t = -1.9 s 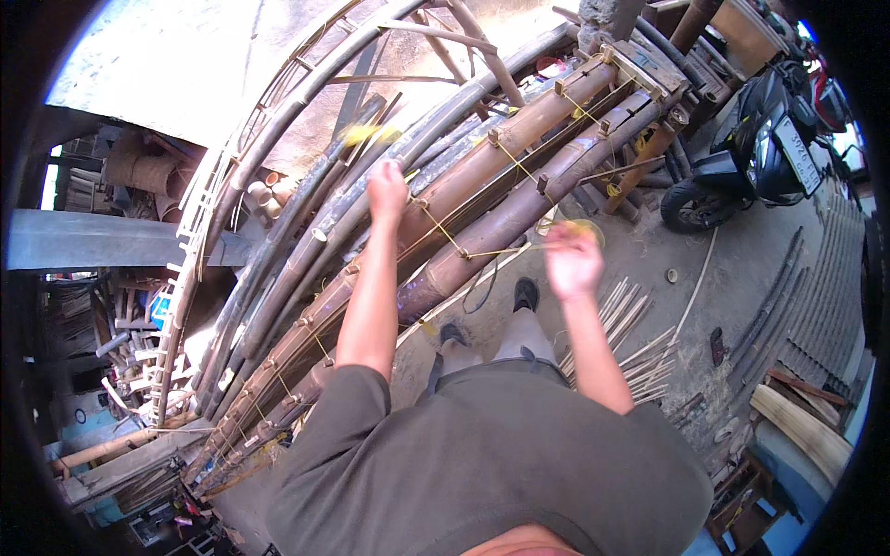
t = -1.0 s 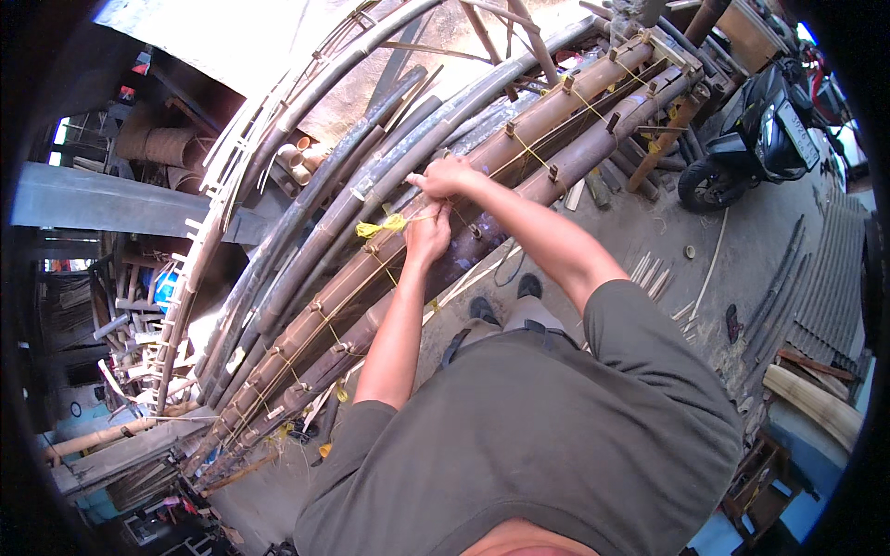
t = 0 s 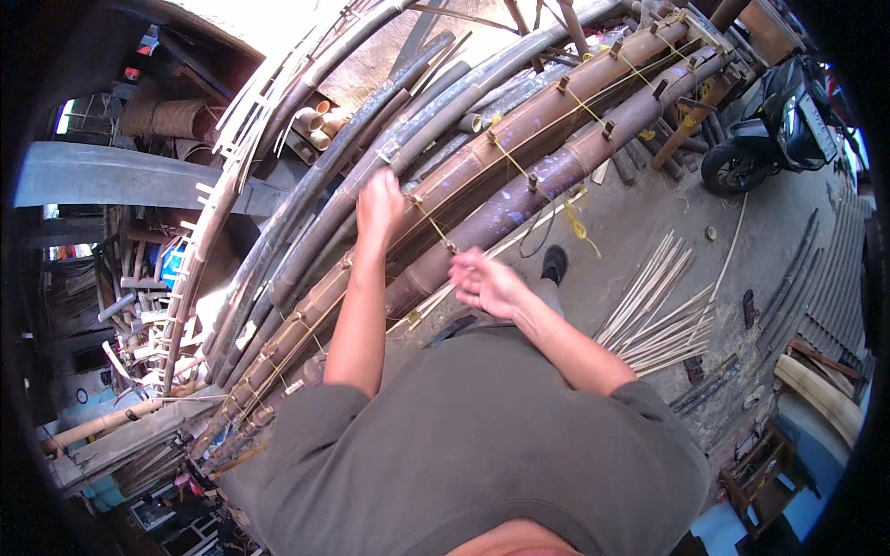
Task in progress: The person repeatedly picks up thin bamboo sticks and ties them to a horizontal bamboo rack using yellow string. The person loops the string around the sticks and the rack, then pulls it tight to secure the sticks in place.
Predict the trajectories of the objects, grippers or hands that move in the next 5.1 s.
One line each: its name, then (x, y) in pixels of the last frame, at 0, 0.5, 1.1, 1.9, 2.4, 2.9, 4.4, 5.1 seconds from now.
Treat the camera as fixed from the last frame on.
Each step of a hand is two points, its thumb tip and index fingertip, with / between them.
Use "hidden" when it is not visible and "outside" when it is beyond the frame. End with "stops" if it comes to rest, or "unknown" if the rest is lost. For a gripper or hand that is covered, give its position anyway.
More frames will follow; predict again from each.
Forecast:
yellow string with bundled ends: (435, 227) (375, 219) (429, 226) (518, 152) (518, 152) (518, 152) hidden hidden
yellow string with bundled ends: hidden hidden hidden (345, 276) (345, 320) (371, 276) (354, 294) (354, 294)
yellow string with bundled ends: hidden hidden hidden hidden hidden hidden (282, 351) (310, 346)
left hand: (407, 176)/(401, 172) (425, 212)/(425, 211) (384, 166)/(394, 169) (376, 276)/(364, 263) (359, 272)/(361, 269) (339, 208)/(346, 210) (314, 322)/(321, 317) (300, 273)/(302, 270)
right hand: (467, 267)/(458, 266) (389, 176)/(405, 184) (557, 239)/(547, 245) (353, 292)/(339, 294) (363, 353)/(389, 352) (523, 283)/(507, 281) (260, 326)/(276, 341) (334, 394)/(336, 385)

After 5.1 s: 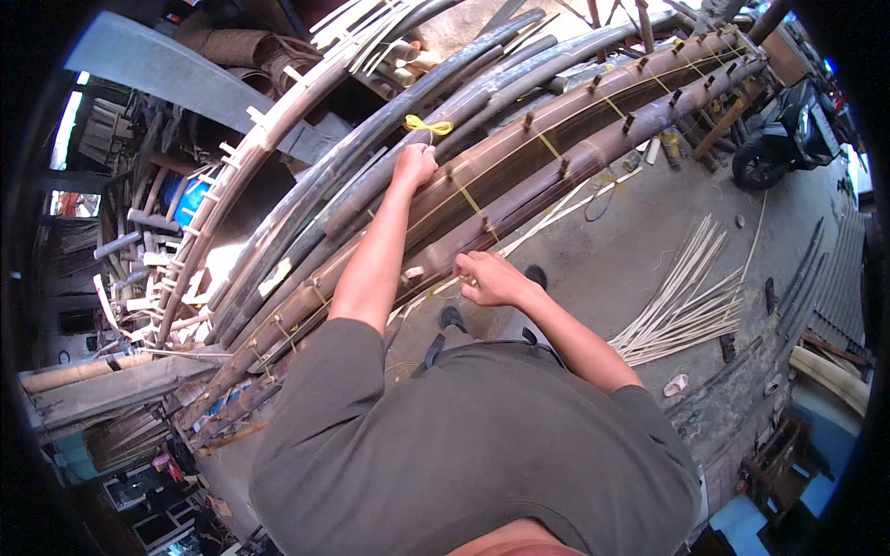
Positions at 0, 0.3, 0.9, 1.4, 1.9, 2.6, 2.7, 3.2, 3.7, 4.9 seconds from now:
yellow string with bundled ends: hidden (394, 257) (351, 263) (387, 257) (388, 258) (388, 258) (388, 258) (388, 258) hidden hidden
yellow string with bundled ends: hidden hidden hidden hidden (340, 298) (338, 315) (335, 315) (322, 303) stops
yellow string with bundled ends: hidden hidden hidden hidden hidden (283, 339) (283, 339) (283, 339) (248, 359) (286, 337)
left hand: (429, 149)/(426, 152) (386, 258)/(387, 257) (375, 250)/(377, 247) (355, 187)/(359, 189) (334, 306)/(337, 302) (337, 293)/(340, 289) (323, 290)/(332, 289) (293, 249)/(299, 244) (298, 334)/(300, 323) (256, 344)/(259, 336)
right hand: (463, 285)/(465, 276) (437, 280)/(425, 284) (326, 261)/(353, 280) (413, 327)/(433, 323) (365, 325)/(354, 328) (331, 362)/(350, 360) (330, 360)/(347, 360) (317, 389)/(313, 373) (253, 330)/(270, 322) (291, 375)/(286, 381)

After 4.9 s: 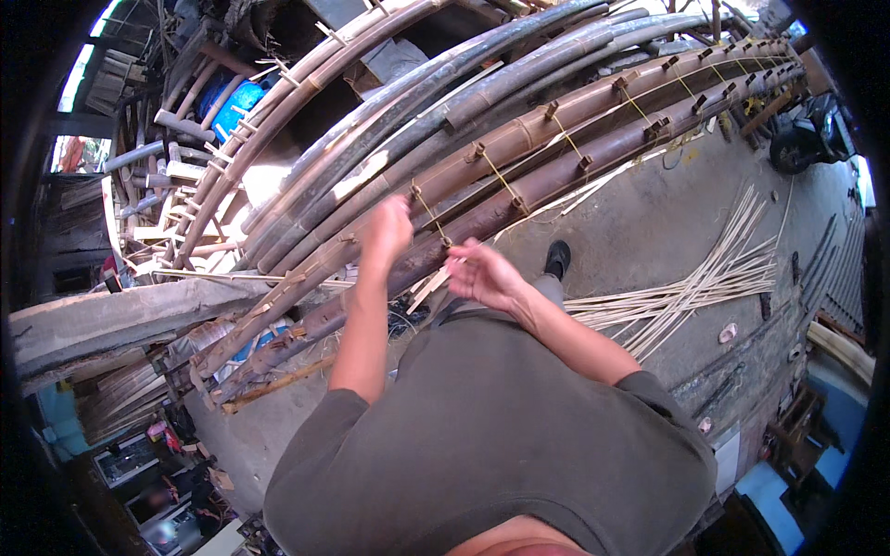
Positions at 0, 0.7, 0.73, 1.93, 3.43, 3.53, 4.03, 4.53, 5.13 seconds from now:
thin bamboo stick: hidden hidden hidden hidden (695, 294) (713, 292) (840, 231) (789, 97) (698, 59)
yellow string with bundled ends: (431, 217) (426, 187) (445, 232) hidden hidden hidden hidden hidden hidden
left hand: (403, 206)/(403, 198) (429, 219)/(430, 223) (432, 219)/(432, 223) (492, 32)/(458, 37) (684, 241)/(686, 231) (686, 243)/(686, 232) (762, 220)/(760, 212) (755, 124)/(746, 126) (648, 66)/(633, 70)
right hand: (469, 244)/(460, 254) (387, 193)/(387, 210) (403, 231)/(412, 242) (661, 262)/(659, 263) (686, 299)/(684, 301) (704, 292)/(702, 295) (835, 238)/(835, 237) (797, 93)/(792, 91) (764, 116)/(758, 117)

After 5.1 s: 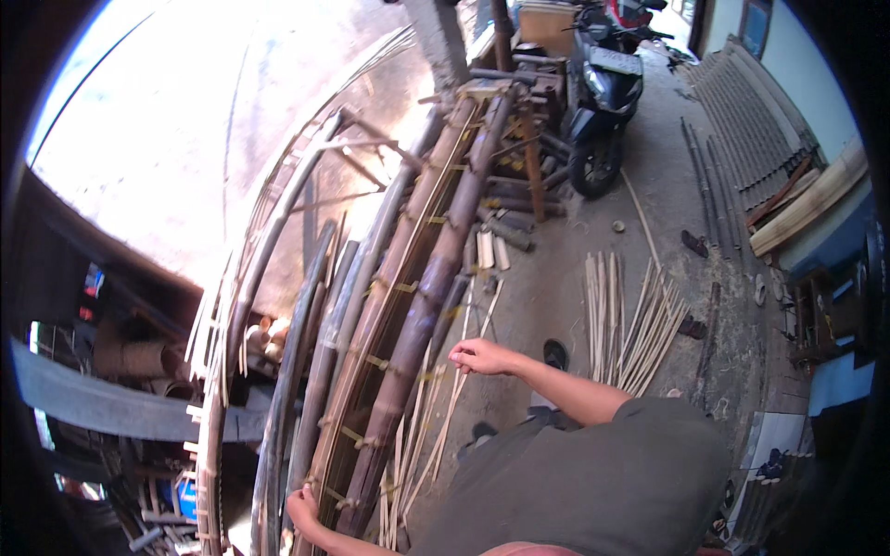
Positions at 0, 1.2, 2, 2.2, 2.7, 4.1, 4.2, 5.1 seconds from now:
thin bamboo stick: (370, 341) (411, 306) (408, 298) (410, 292) (407, 291) (424, 261) (425, 260) (414, 270)
yellow string with bundled ends: hidden (467, 126) (467, 126) (467, 126) (415, 138) (465, 124) stops
yellow string with bundled ends: hidden hidden hidden hidden hidden (504, 105) (522, 81) (490, 101)
left hand: (307, 485)/(305, 492) (455, 153)/(451, 157) (470, 142)/(466, 144) (471, 139)/(466, 142) (468, 140)/(461, 144) (482, 116)/(478, 119) (484, 116)/(479, 119) (461, 92)/(466, 97)
right hand: (452, 359)/(451, 363) (547, 187)/(546, 192) (497, 143)/(495, 150) (508, 158)/(502, 163) (441, 120)/(446, 132) (523, 102)/(517, 105) (516, 88)/(513, 91) (519, 123)/(527, 130)

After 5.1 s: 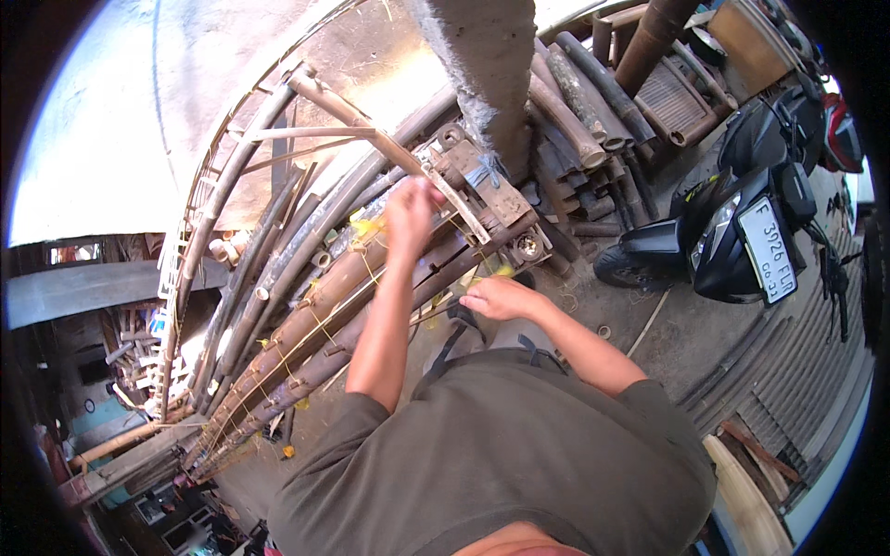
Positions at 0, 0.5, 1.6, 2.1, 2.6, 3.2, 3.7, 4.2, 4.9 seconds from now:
yellow string with bundled ends: hidden hidden (287, 372) (287, 372) (299, 376) (315, 382) (293, 403) (293, 369) (289, 368)
yellow string with bundled ends: hidden hidden hidden hidden hidden hidden (258, 404) (248, 397) (236, 389)
yellow string with bundled ends: (456, 229) (443, 207) hidden hidden hidden hidden hidden hidden hidden
yellow string with bundled ends: hidden hidden (259, 356) (318, 361) (341, 314) (326, 324) (326, 324) (326, 324) hidden
left hand: (419, 182)/(431, 187) (336, 205)/(331, 198) (343, 321)/(346, 310) (328, 322)/(331, 317) (284, 233)/(286, 234) (305, 355)/(298, 345) (295, 351)/(303, 348) (280, 301)/(286, 300) (271, 376)/(274, 366)
right hand: (469, 299)/(483, 304) (436, 322)/(439, 314) (263, 366)/(285, 364) (342, 385)/(363, 383) (567, 374)/(556, 358) (251, 373)/(254, 381) (297, 418)/(312, 415) (305, 415)/(306, 407) (239, 365)/(255, 357)

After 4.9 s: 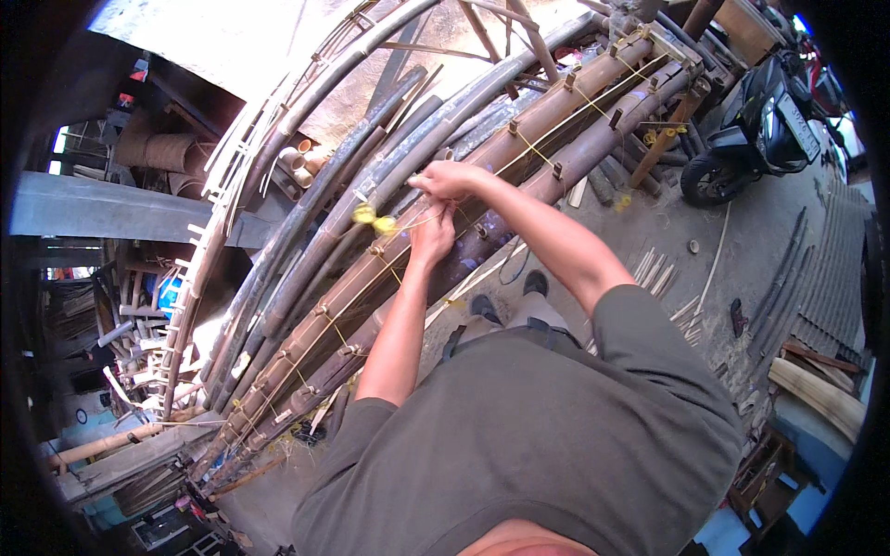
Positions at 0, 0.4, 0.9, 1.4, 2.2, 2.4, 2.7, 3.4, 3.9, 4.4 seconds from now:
yellow string with bundled ends: (389, 222) (458, 217) (457, 214) (457, 214) (457, 214) (457, 214) (457, 214) hidden hidden hidden
yellow string with bundled ends: hidden hidden (400, 282) (333, 297) (387, 278) stops
yellow string with bundled ends: hidden hidden hidden hidden hidden hidden (335, 347) (270, 299) (335, 331) (342, 325)
left hand: (453, 206)/(452, 199) (429, 181)/(439, 188) (395, 189)/(395, 191) (388, 260)/(390, 254) (367, 211)/(369, 212) (345, 232)/(347, 229) (342, 322)/(338, 315) (334, 317)/(338, 312) (298, 267)/(303, 264) (298, 361)/(297, 355)
right hand: (408, 178)/(425, 182) (453, 289)/(469, 294) (521, 276)/(483, 288) (322, 240)/(346, 236) (419, 343)/(422, 338) (395, 366)/(394, 356) (372, 336)/(365, 341) (277, 314)/(296, 332) (362, 387)/(379, 385) (337, 390)/(328, 391)

